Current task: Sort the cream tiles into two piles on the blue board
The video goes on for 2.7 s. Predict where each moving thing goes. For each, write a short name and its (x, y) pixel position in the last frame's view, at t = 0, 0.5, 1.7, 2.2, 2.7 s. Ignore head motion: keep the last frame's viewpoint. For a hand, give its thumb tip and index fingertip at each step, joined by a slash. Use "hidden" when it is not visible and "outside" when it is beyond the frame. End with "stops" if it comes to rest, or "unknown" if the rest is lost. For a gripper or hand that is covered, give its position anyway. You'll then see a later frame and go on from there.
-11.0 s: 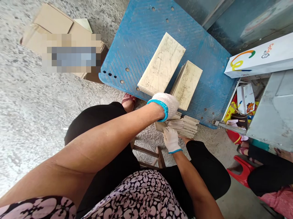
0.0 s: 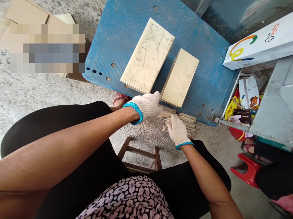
cream rectangular tile: hidden hidden (166, 119) (164, 127) (160, 123)
left hand: (161, 107)/(157, 99) (159, 108)/(156, 102) (160, 115)/(158, 116) unknown
right hand: (168, 123)/(171, 115) (167, 126)/(171, 116) (166, 134)/(169, 123) (173, 128)/(170, 130) (161, 134)/(172, 113)

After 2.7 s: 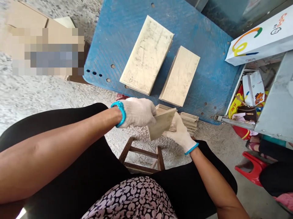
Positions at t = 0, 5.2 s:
cream rectangular tile: (161, 123) (168, 131)
left hand: (152, 123)/(150, 125) (180, 126)/(172, 126)
right hand: (162, 134)/(173, 113) (195, 120)/(192, 117)

